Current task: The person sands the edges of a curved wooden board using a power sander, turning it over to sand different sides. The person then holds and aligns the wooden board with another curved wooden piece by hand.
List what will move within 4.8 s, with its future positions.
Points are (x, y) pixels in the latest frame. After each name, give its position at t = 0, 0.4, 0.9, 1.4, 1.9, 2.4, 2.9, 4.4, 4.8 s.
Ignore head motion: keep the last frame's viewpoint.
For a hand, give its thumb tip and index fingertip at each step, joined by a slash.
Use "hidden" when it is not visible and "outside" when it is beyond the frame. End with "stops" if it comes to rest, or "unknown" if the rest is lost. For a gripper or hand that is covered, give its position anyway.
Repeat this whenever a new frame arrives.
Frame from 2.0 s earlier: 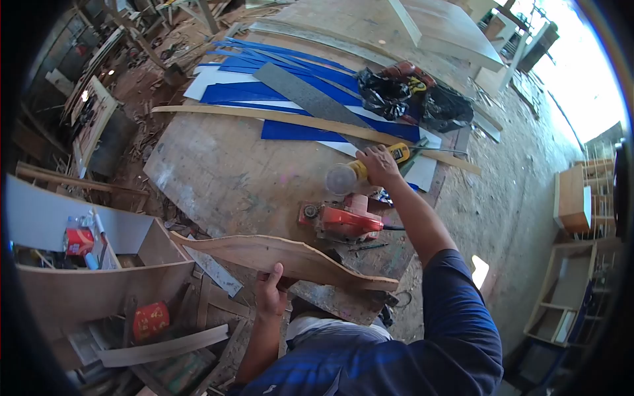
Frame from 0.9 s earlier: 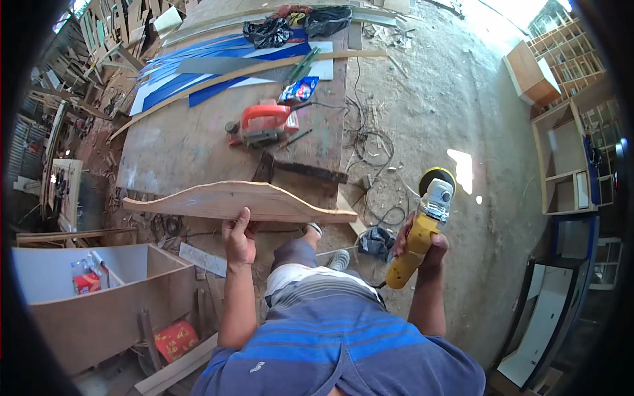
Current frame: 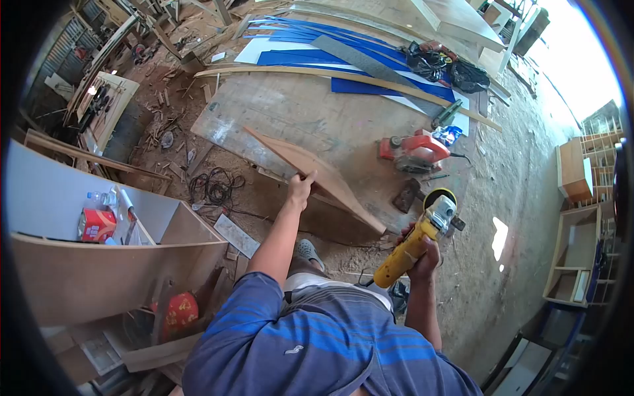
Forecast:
curved wooden board: (317, 173) (300, 155) (287, 150) (287, 150) (296, 153) (290, 155) (275, 135) stops
yellow power sander: (421, 238) (364, 189) (330, 119) (309, 131) (319, 152) (320, 151) (300, 141) (282, 126) (290, 129)
left hand: (314, 171)/(312, 172) (299, 158)/(289, 167) (313, 163)/(309, 134) (272, 167)/(284, 130) (280, 150)/(289, 129) (270, 149)/(277, 129) (256, 133)/(255, 122) (263, 130)/(262, 126) (263, 131)/(262, 126)
right hand: (425, 239)/(414, 224) (370, 189)/(357, 176) (321, 115)/(321, 118) (313, 124)/(315, 127) (318, 141)/(324, 144) (313, 145)/(321, 146) (289, 137)/(307, 139) (272, 128)/(296, 127) (280, 128)/(303, 129)

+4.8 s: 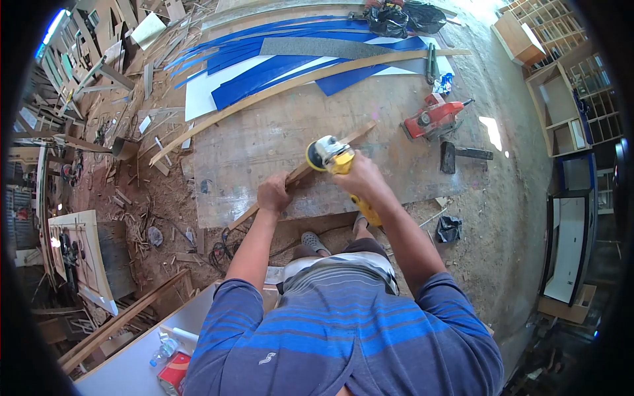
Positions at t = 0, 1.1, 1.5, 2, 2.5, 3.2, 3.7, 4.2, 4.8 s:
curved wooden board: (298, 174) (304, 169) (304, 163) (306, 159) (299, 179) (303, 174) stops
yellow power sander: (345, 168) (367, 157) (389, 152) (396, 168) (351, 175) (367, 166) (360, 168) (357, 169) (385, 150)
right hand: (338, 175)/(354, 159) (357, 160)/(366, 153) (379, 153)/(393, 148) (386, 169)/(394, 164) (345, 188)/(360, 172) (361, 171)/(376, 160) (353, 176)/(369, 163) (352, 178)/(367, 164) (382, 158)/(395, 146)

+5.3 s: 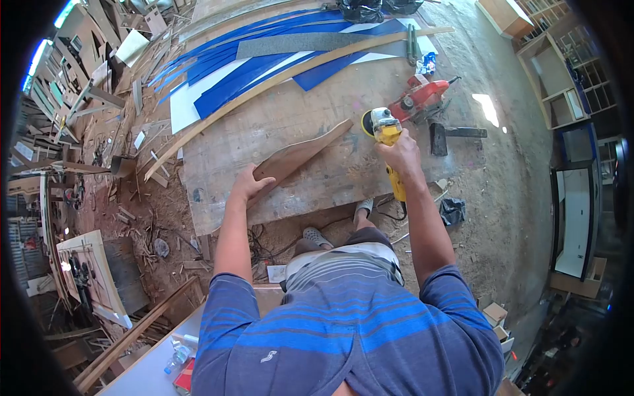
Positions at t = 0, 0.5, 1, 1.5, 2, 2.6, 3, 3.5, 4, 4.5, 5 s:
curved wooden board: (284, 161) (290, 166) (289, 172) (289, 172) (290, 172) (286, 175) (288, 175) (282, 178) (277, 183) (277, 183) (281, 180)
yellow power sander: (389, 144) (382, 143) (362, 144) (352, 152) (346, 156) (345, 156) (338, 161) (320, 168) (303, 178) (303, 176) (313, 172)
left hand: (274, 181)/(259, 170) (277, 187)/(263, 177) (279, 188)/(269, 184) stops
right hand: (381, 145)/(401, 137) (375, 148)/(393, 139) (357, 150)/(373, 139) (349, 158)/(364, 144) (342, 162)/(357, 147) (334, 164)/(353, 151) (329, 168)/(347, 154) (315, 179)/(330, 160) (303, 191)/(317, 170) (302, 191)/(317, 170) (309, 183)/(324, 166)

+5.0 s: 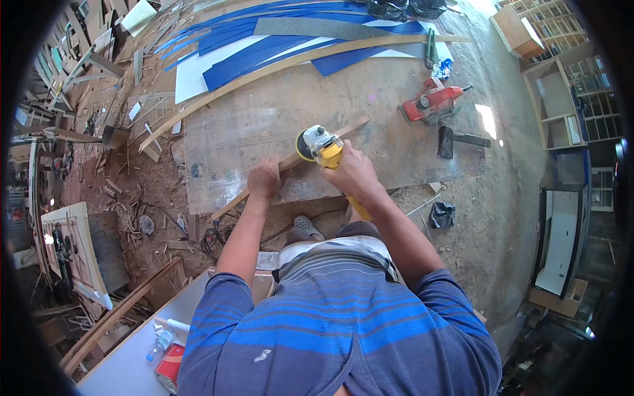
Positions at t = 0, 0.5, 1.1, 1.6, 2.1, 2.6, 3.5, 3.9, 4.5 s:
curved wooden board: (290, 162) (297, 156) (294, 145) (290, 161) (298, 157) (300, 155) (267, 132) (243, 126) (278, 164)
yellow power sander: (331, 156) (362, 147) (383, 149) (334, 158) (355, 148) (369, 135) (416, 157) stops
left hand: (288, 171)/(276, 165) (289, 171)/(276, 165) (285, 164)/(268, 150) (290, 169)/(277, 165) (291, 169)/(278, 165) (290, 171)/(278, 165) (269, 151)/(264, 146) (250, 144)/(250, 139) (293, 156)/(281, 169)
right hand: (326, 168)/(342, 152) (355, 151)/(372, 141) (374, 153)/(391, 145) (331, 171)/(348, 155) (348, 156)/(364, 143) (366, 145)/(381, 133) (407, 155)/(420, 149) stops

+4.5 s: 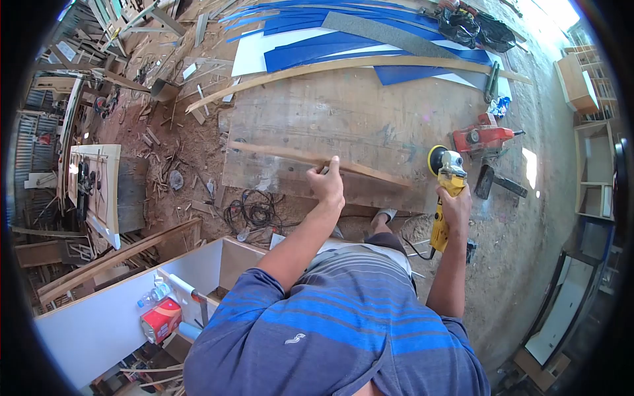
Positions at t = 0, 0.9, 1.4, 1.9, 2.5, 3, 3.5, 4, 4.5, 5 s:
curved wooden board: (319, 160) (349, 146) (367, 148) (349, 153) (348, 152) (358, 150) (366, 149) (370, 147) (376, 145) (379, 145)
yellow power sander: (449, 190) (429, 182) (365, 171) (382, 160) (386, 161) (401, 160) (416, 157) (432, 161) (430, 160) (448, 149)
left hand: (335, 157)/(321, 166) (320, 158)/(312, 152) (326, 164)/(315, 158) (321, 159)/(316, 156) (316, 159)/(316, 158) (318, 160)/(317, 158) stops
right hand: (440, 187)/(454, 184) (419, 182)/(438, 179) (363, 185)/(380, 170) (377, 175)/(395, 163) (381, 174)/(400, 162) (395, 170)/(413, 160) (408, 162)/(425, 157) (424, 162)/(436, 157) (422, 162)/(437, 159) (442, 157)/(458, 151)

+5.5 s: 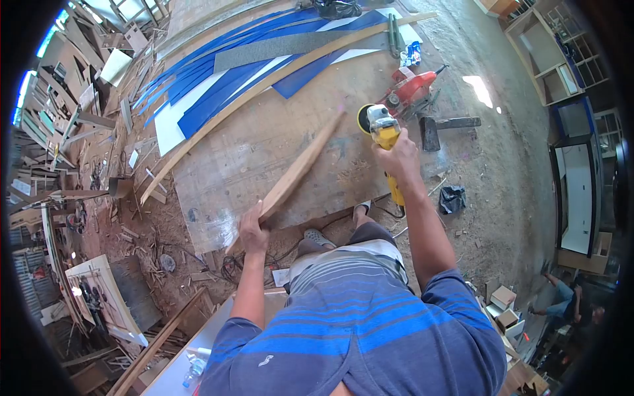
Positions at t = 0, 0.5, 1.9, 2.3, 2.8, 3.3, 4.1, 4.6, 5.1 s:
curved wooden board: (288, 181) (214, 210) (266, 161) (278, 156) (281, 177) (296, 162) (287, 165) (300, 149) (295, 155)
yellow power sander: (387, 142) (390, 154) (336, 136) (306, 151) (296, 172) (280, 196) (317, 161) (298, 176) (332, 151)
left hand: (262, 219)/(260, 201) (262, 194)/(259, 195) (239, 193)/(228, 187) (254, 189)/(240, 181) (262, 200)/(250, 200) (263, 198)/(253, 196) stops
right hand: (378, 145)/(398, 137) (379, 159)/(398, 149) (324, 141)/(345, 132) (297, 163)/(319, 151) (298, 186)/(312, 166) (286, 209)/(293, 189) (318, 175)/(334, 155) (300, 192)/(313, 171) (328, 161)/(346, 144)

